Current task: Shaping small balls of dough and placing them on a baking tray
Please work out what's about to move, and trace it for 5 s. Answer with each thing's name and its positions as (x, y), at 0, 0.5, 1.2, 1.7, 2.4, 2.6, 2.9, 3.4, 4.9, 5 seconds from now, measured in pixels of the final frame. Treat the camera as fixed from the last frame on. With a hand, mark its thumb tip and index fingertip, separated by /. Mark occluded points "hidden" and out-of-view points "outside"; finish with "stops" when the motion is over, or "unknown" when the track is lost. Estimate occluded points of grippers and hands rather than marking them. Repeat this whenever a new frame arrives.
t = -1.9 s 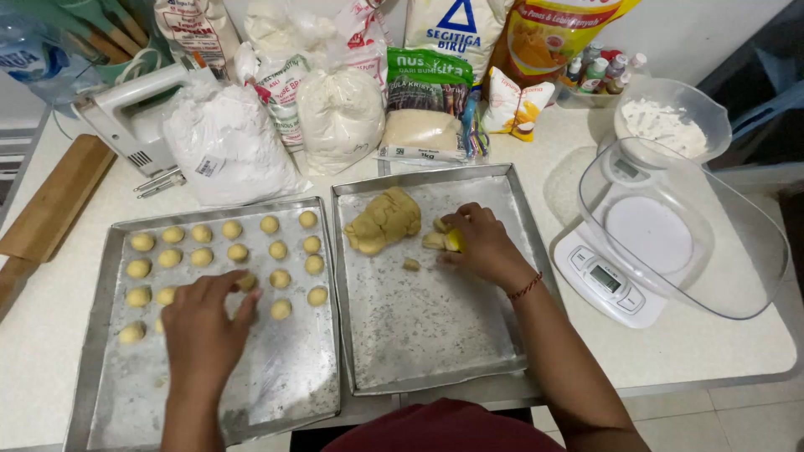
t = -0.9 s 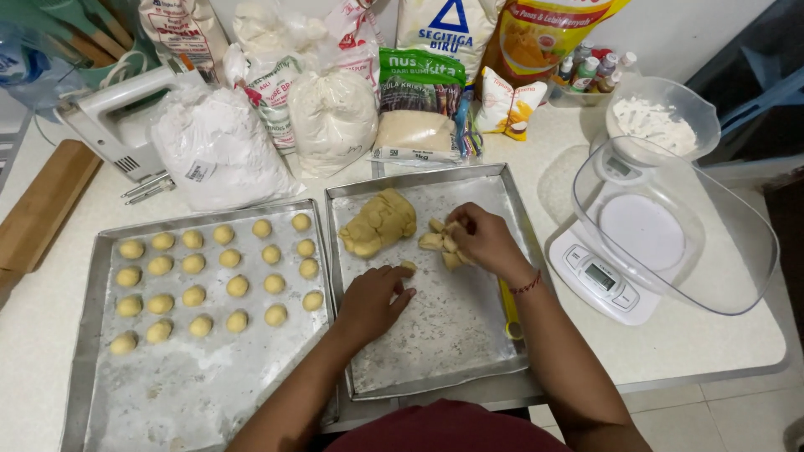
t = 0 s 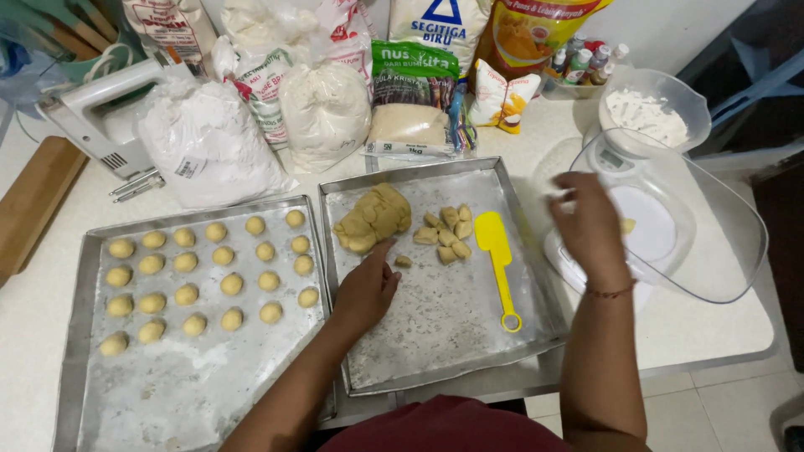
small scrap of dough: (403, 261) (399, 268) (393, 268) (379, 265) (385, 277) (387, 280) stops
left hand: (395, 276)/(391, 249) (398, 277)/(395, 266) (395, 262)/(389, 278) (383, 260)/(381, 272) (401, 285)/(397, 278) (401, 285)/(396, 278) (401, 291)/(395, 277) (392, 286)/(390, 279) (400, 291)/(393, 275) (400, 290)/(393, 275)
right hand: (550, 203)/(553, 181) (407, 272)/(398, 255) (398, 277)/(399, 270) (427, 271)/(424, 272) (655, 210)/(641, 211) (633, 218)/(627, 223) (562, 195)/(563, 193) (404, 277)/(394, 263) (625, 206)/(641, 197) (629, 227)/(626, 212)

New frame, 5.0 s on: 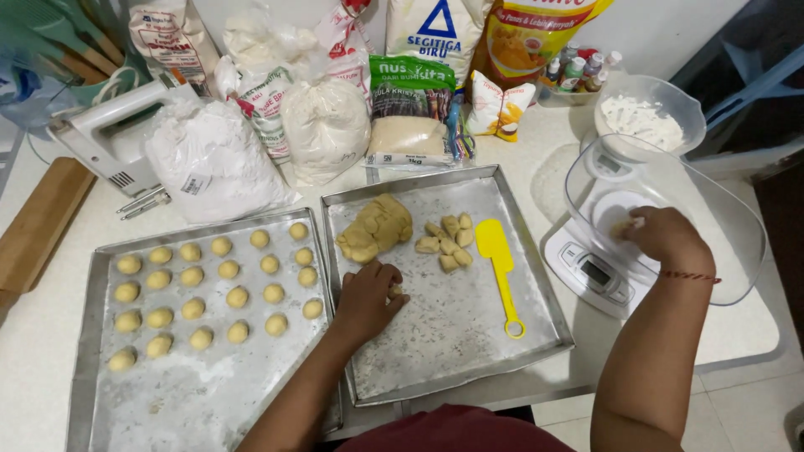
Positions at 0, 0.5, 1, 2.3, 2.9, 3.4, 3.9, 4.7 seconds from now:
portion of yellow dough: (621, 230) (609, 177) (403, 259) (408, 270) (400, 264) (400, 273) (408, 266) (397, 271)
left hand: (405, 299)/(398, 284) (406, 290)/(393, 277) (391, 250)/(420, 264) (394, 256)/(423, 256) (388, 258)/(410, 265) (407, 267)/(411, 249) (397, 258)/(411, 271) (397, 262)/(411, 255)
right hand: (631, 231)/(628, 215) (604, 184)/(602, 165) (407, 263)/(397, 244) (406, 261)/(411, 267) (407, 270)/(404, 264) (391, 295)/(396, 252) (406, 258)/(403, 259) (393, 275)/(412, 246)

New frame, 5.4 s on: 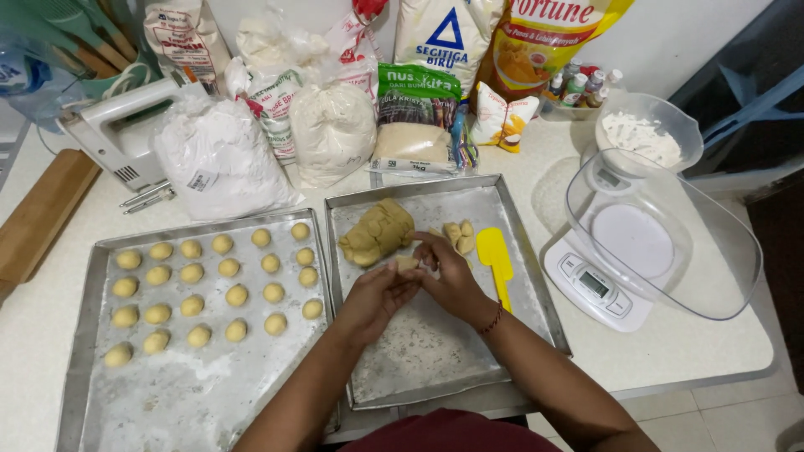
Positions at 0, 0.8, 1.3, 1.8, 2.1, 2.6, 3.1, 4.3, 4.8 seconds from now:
portion of yellow dough: (406, 265) (401, 279) (412, 289) (392, 281) (402, 275) (405, 275) (405, 278) (405, 271) (394, 272)
left hand: (394, 260)/(412, 269) (407, 270)/(417, 270) (407, 266)/(422, 288) (388, 257)/(401, 279) (374, 255)/(415, 261) (396, 260)/(411, 259) (400, 260)/(409, 273) (400, 258)/(411, 259) (401, 264)/(405, 262)
right hand: (408, 271)/(413, 236) (394, 292)/(393, 266) (408, 274)/(422, 282) (432, 241)/(431, 255) (396, 259)/(410, 279) (403, 267)/(414, 279) (405, 279)/(411, 279) (405, 277)/(406, 262) (397, 280)/(413, 265)

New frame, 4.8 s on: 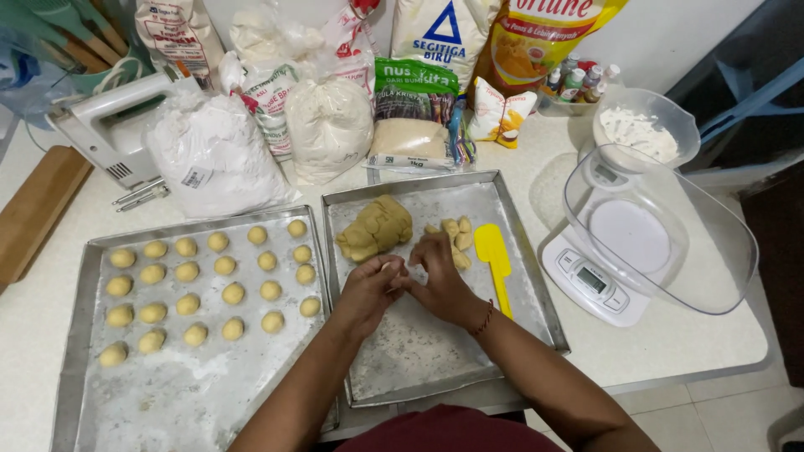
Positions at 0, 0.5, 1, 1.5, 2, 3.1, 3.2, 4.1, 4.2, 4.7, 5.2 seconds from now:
portion of yellow dough: (392, 269) (413, 274) (407, 277) (407, 277) (413, 277) (410, 269) stops
left hand: (399, 260)/(403, 258) (406, 261)/(418, 257) (397, 262)/(409, 264) (402, 264)/(413, 279) (417, 269)/(426, 285) (385, 255)/(395, 232) (388, 255)/(394, 238) (403, 261)/(410, 257) (398, 260)/(403, 254) (408, 266)/(410, 261) (415, 269)/(411, 252)
right hand: (395, 277)/(411, 262) (414, 260)/(418, 264) (404, 269)/(401, 269) (401, 274)/(410, 269) (429, 237)/(422, 234) (404, 269)/(420, 276) (407, 265)/(426, 271) (419, 250)/(422, 272) (426, 237)/(426, 259) (411, 257)/(416, 276) (409, 258)/(417, 275)

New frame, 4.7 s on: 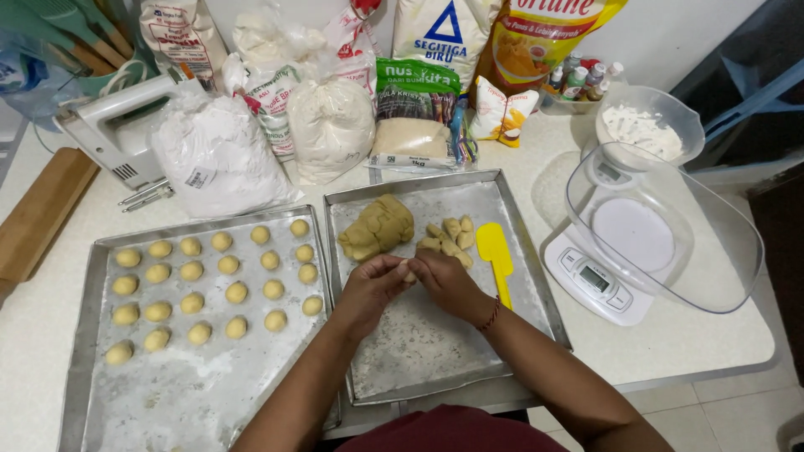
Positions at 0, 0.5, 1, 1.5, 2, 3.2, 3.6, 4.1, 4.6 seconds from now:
right hand: (411, 257)/(417, 276) (409, 258)/(417, 275) (412, 250)/(419, 269) (410, 257)/(423, 273) (423, 238)/(427, 260) (411, 254)/(419, 270) stops

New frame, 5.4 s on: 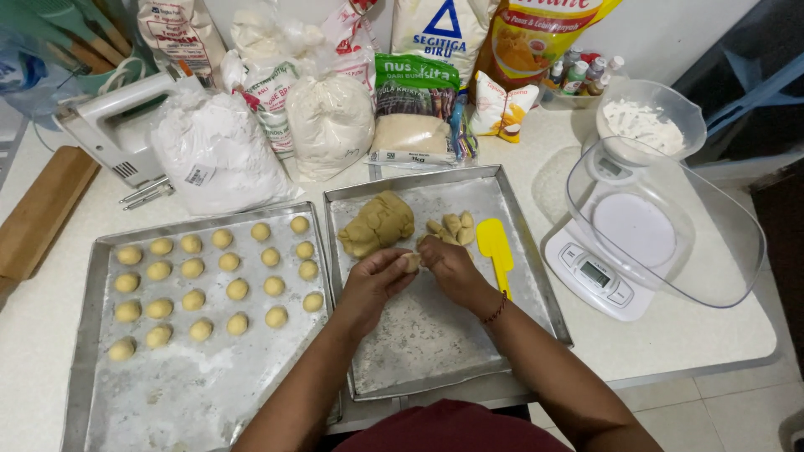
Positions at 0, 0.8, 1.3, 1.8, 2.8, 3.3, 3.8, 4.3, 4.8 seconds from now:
portion of yellow dough: (411, 262) (407, 256) (402, 260) (407, 265) (407, 279) (404, 271) (403, 262) (405, 261) (408, 266)
left hand: (405, 257)/(410, 250) (407, 258)/(410, 241) (405, 259)/(406, 243) (400, 255)/(405, 251) (405, 269)/(411, 271) (405, 256)/(419, 264) (388, 247)/(411, 247) (398, 255)/(408, 246) (405, 257)/(415, 252)
right hand: (422, 240)/(422, 262) (410, 251)/(421, 259) (432, 233)/(432, 234) (406, 259)/(402, 259) (407, 275)/(407, 273) (427, 237)/(406, 229) (399, 256)/(414, 269) (413, 252)/(419, 265) (406, 261)/(412, 269)

